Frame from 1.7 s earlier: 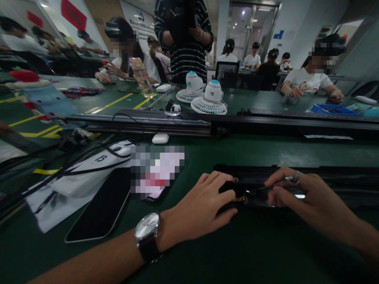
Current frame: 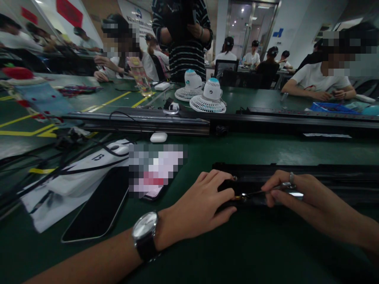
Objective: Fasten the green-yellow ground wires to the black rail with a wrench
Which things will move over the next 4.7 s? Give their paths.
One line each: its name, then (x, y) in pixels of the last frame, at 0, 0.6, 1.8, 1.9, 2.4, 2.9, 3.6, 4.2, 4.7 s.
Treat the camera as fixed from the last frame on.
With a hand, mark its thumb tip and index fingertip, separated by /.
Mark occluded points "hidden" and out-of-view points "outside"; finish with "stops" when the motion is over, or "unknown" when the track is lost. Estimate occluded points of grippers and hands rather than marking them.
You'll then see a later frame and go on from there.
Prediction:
silver metal wrench: (269, 190) (269, 187) (264, 180) (265, 181) (264, 180) (263, 176) (263, 181) (262, 184) (266, 184)
right hand: (272, 193)/(263, 196) (268, 187)/(262, 192) (261, 184)/(257, 191) (260, 185)/(258, 191) (263, 187)/(259, 189) (257, 180)/(256, 182) (256, 192)/(253, 190) (258, 195)/(257, 194) (265, 189)/(259, 192)

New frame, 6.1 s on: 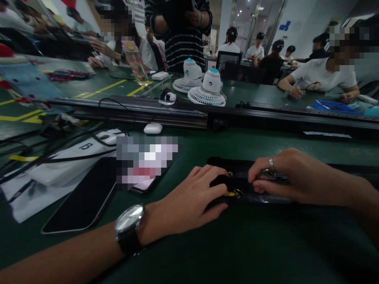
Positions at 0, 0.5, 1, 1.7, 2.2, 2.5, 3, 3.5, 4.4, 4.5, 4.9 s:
silver metal wrench: (266, 178) (268, 178) (268, 178) (269, 179) (269, 180) (269, 179) (269, 180) (268, 183) stops
right hand: (257, 188)/(251, 189) (258, 187)/(252, 187) (258, 186)/(252, 187) (260, 187)/(251, 187) (260, 188)/(250, 189) (261, 188)/(252, 188) (261, 189)/(251, 189) (262, 189)/(253, 194) (264, 194)/(257, 199) (266, 192)/(258, 198) (266, 192)/(259, 195)

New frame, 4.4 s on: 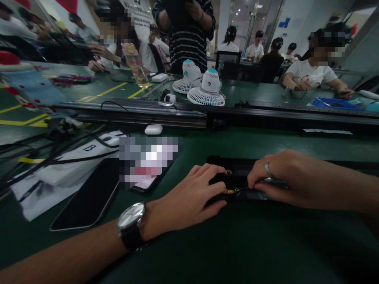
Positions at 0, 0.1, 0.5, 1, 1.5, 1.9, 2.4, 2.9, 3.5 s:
silver metal wrench: (264, 182) (264, 183) (263, 181) (253, 176) (249, 176) (248, 176) (248, 172) (246, 173) (244, 182)
right hand: (261, 191)/(253, 195) (262, 189)/(254, 194) (263, 188)/(256, 192) (257, 180)/(255, 179) (254, 174)/(244, 170) (253, 175)/(241, 171) (252, 175)/(243, 173) (249, 175)/(236, 173) (248, 185)/(237, 189)

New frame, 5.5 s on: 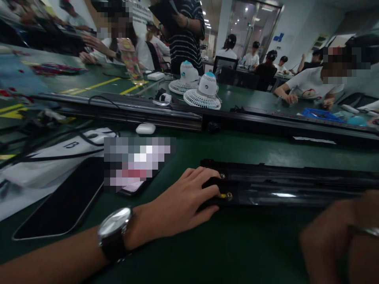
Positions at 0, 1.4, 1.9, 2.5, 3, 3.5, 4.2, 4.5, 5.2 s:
silver metal wrench: hidden hidden hidden (283, 165) (254, 175) (248, 181) (263, 168) (257, 168) (253, 174)
left hand: (215, 207)/(221, 201) (213, 209)/(221, 202) (213, 209)/(221, 202) (210, 211)/(218, 202) (206, 215)/(218, 204) (205, 217)/(213, 205) (203, 215)/(211, 205) (199, 209)/(207, 197) unknown

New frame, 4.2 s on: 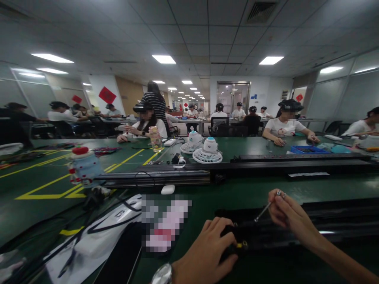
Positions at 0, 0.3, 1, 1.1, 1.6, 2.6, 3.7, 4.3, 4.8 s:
silver metal wrench: (267, 207) (263, 208) (262, 214) (263, 214) (262, 231) (269, 219) (280, 263) (282, 276) (282, 259)
right hand: (275, 196)/(271, 205) (271, 197)/(268, 208) (266, 206)/(260, 214) (268, 206)/(263, 214) (264, 229)/(262, 231) (270, 215)/(269, 221) (273, 262)/(282, 270) (278, 280)/outside (278, 266)/(280, 265)

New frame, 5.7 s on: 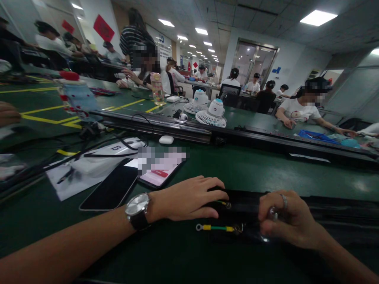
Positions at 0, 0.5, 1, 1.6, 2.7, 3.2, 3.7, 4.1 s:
silver metal wrench: (262, 219) (261, 220) (258, 218) (256, 211) (264, 201) (262, 207) (261, 211) (259, 212)
left hand: (220, 219)/(229, 201) (220, 213)/(229, 199) (221, 215)/(231, 200) (222, 214)/(231, 200) (261, 223)/(255, 222) (257, 225)/(259, 225) (256, 231)/(254, 228) (255, 233)/(253, 230)
right hand: (258, 229)/(263, 227) (260, 227)/(265, 226) (261, 218)/(250, 212) (261, 204)/(254, 211) (261, 201)/(254, 201) (258, 206)/(257, 213) (257, 215)/(256, 220) (256, 217)/(253, 222)

